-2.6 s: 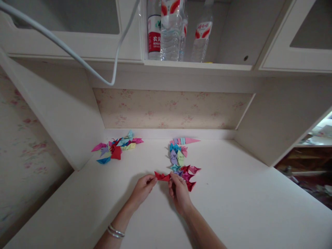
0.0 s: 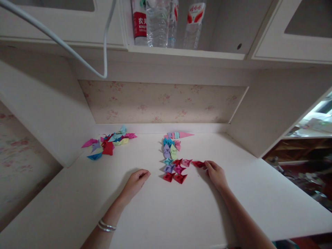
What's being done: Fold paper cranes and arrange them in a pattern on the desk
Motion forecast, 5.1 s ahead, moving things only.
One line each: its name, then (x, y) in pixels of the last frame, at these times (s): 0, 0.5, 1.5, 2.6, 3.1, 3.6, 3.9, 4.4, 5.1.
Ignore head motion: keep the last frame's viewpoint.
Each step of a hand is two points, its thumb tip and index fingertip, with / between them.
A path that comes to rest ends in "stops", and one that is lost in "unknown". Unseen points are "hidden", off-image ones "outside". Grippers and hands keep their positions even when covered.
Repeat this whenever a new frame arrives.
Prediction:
blue origami boat: (95, 156) (95, 156) (95, 156) (95, 156) (95, 156) (111, 157) (123, 158) (156, 167) (156, 170)
left hand: (151, 173)/(151, 176) (150, 173)/(151, 176) (150, 173)/(150, 176) (129, 163)/(130, 164) (87, 159)/(89, 152) unknown
right hand: (206, 162)/(203, 164) (205, 162)/(202, 164) (205, 163)/(203, 164) (209, 174)/(207, 175) (208, 173)/(206, 175) (209, 173)/(206, 175) (183, 173)/(180, 172) (165, 171)/(163, 169) (164, 171)/(161, 176)

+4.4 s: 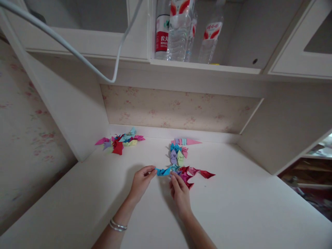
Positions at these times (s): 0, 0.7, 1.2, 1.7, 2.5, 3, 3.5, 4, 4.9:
blue origami boat: (164, 172) (164, 174) (164, 174) (165, 166) (201, 183) (198, 181) (197, 179) stops
left hand: (157, 170)/(156, 167) (157, 171)/(157, 170) (157, 172)/(156, 172) (159, 167)/(159, 167) (195, 175)/(197, 178) (192, 177)/(191, 179) (193, 176)/(190, 178) (176, 163)/(176, 167) (141, 172)/(136, 175)

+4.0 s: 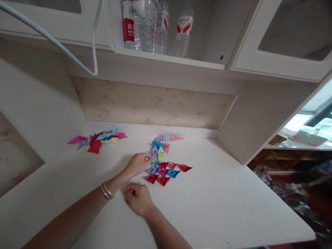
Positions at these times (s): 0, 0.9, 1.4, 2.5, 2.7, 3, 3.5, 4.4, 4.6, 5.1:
long red folded paper triangle: (95, 147) (95, 147) (97, 145) (135, 169) (146, 168) (148, 171) (136, 170) (143, 168) stops
left hand: (152, 159)/(152, 162) (114, 170)/(109, 173) unknown
right hand: (129, 193)/(123, 198) (99, 156)/(98, 157) (95, 156)/(95, 152) (140, 174)/(144, 168) (143, 172)/(143, 172) (145, 173)/(144, 165) (138, 177)/(145, 165) (148, 168)/(149, 168) (148, 169)/(147, 173) (148, 169)/(146, 174)

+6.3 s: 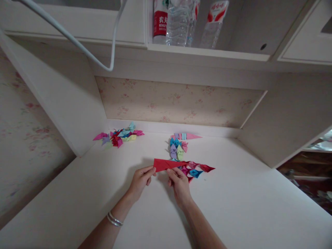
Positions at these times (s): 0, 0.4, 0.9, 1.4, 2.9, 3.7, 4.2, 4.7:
long red folded paper triangle: (166, 165) (167, 166) (168, 168) (168, 168) (173, 176) (169, 168) stops
left hand: (156, 168)/(157, 174) (157, 169)/(158, 176) (158, 170)/(159, 177) (156, 169)/(159, 168) (160, 173)/(163, 173) (158, 171)/(160, 170) (158, 171)/(159, 177) (159, 172)/(160, 174)
right hand: (170, 169)/(168, 171) (172, 167)/(171, 174) (177, 166)/(171, 179) (183, 165)/(175, 163) (164, 171)/(164, 184) (165, 171)/(163, 177) (166, 170)/(165, 179) (167, 170)/(166, 179)

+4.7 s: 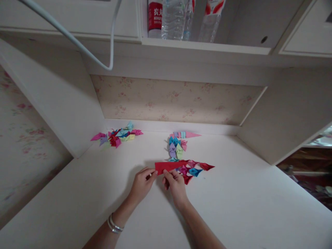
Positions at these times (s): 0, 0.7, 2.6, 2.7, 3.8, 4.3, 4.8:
long red folded paper triangle: (168, 167) (193, 143) (194, 135) stops
left hand: (158, 172)/(159, 174) (188, 147)/(188, 149) (190, 129)/(187, 129) (184, 131)/(182, 132) (144, 174)/(141, 174) (146, 169)/(146, 174) unknown
right hand: (166, 169)/(165, 179) (171, 188)/(171, 198) unknown

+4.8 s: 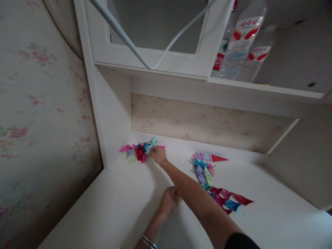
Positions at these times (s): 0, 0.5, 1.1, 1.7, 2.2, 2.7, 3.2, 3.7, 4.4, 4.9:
light blue paper crane: (149, 147) (192, 191) (185, 196) (177, 182) (179, 182) (180, 184) (184, 184) (192, 192) (190, 188) (186, 184)
right hand: (151, 151)/(150, 151) (203, 193)/(202, 189) (201, 202)/(199, 195) (207, 224)/(207, 231) (229, 216)/(224, 209) (228, 215)/(221, 208) (221, 217)/(216, 210) (204, 197)/(198, 191) (204, 199)/(198, 193) (204, 198)/(200, 194)

